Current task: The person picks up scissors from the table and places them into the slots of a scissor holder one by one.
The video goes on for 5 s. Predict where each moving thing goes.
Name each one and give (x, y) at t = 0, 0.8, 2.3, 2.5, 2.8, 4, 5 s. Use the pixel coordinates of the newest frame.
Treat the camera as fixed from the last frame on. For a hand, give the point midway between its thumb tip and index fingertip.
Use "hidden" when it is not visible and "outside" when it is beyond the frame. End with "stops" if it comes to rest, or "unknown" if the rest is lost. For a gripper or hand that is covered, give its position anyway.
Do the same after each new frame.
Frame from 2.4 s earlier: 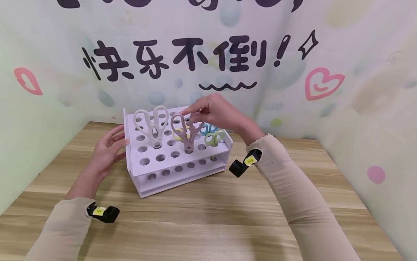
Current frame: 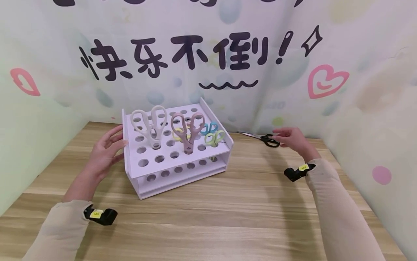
black-handled scissors: (263, 138) (263, 138) (264, 137) (265, 137) (267, 136) (267, 130) (257, 135)
right hand: (272, 134) (276, 144) (273, 142) (275, 141) (277, 140) (283, 124) (269, 117)

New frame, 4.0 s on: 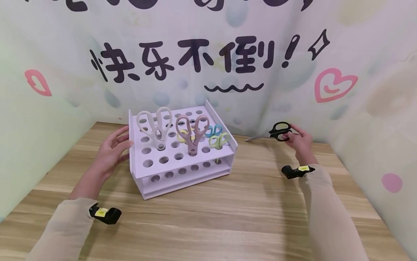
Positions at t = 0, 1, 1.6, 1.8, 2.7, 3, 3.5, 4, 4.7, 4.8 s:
black-handled scissors: (272, 133) (261, 138) (242, 147) (236, 150) (186, 144) (173, 134) (166, 116) (164, 122) (164, 136) (164, 144)
right hand: (288, 128) (274, 120) (254, 127) (247, 130) (192, 118) (178, 104) (166, 87) (161, 94) (160, 112) (160, 113)

